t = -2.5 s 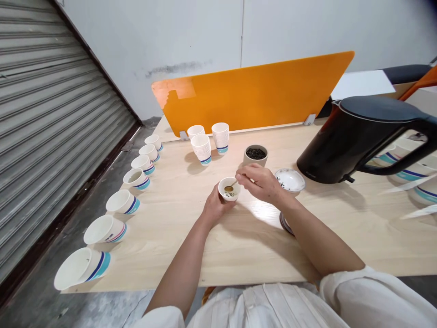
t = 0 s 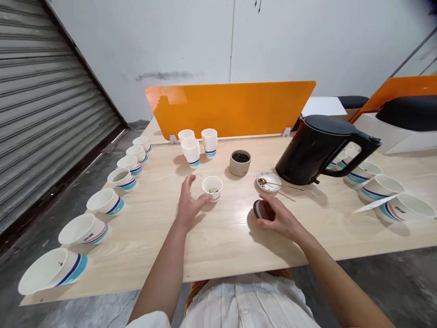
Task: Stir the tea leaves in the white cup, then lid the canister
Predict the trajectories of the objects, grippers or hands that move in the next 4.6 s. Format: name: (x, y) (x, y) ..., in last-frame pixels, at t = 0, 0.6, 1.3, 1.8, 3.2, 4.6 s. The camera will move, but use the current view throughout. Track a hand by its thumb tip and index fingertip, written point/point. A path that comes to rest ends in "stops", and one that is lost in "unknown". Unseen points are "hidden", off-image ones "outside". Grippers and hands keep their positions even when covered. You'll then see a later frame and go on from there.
round wooden lid: (263, 210) (253, 209) (263, 208) (259, 153) (236, 157) (241, 154)
left hand: (210, 196)/(191, 176) (263, 229)/(245, 192) (261, 216)/(262, 190) (260, 209)/(254, 190) (258, 211)/(259, 197) (256, 206)/(259, 198)
right hand: (259, 218)/(258, 196) (263, 201)/(244, 202) (251, 224)/(247, 193) (252, 165)/(253, 147) (227, 154)/(225, 152) (334, 149)/(339, 157)

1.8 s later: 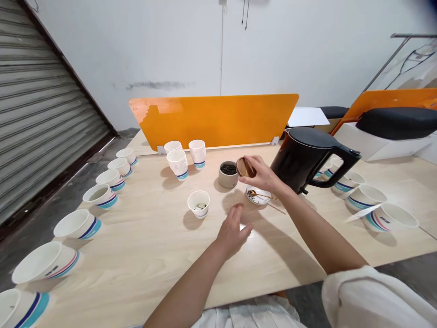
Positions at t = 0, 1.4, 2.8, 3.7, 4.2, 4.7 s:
round wooden lid: (246, 168) (225, 169) (230, 166) stops
black electric kettle: (302, 159) (302, 159) (293, 158) (274, 155) stops
left hand: (250, 225)/(243, 204) (247, 227)/(248, 211) (246, 222)/(249, 212) (246, 221)/(248, 213) (267, 263)/(272, 249) (268, 266)/(275, 254)
right hand: (240, 179)/(241, 160) (215, 166)/(214, 163) (320, 161)/(325, 169) (310, 162)/(316, 157) unknown

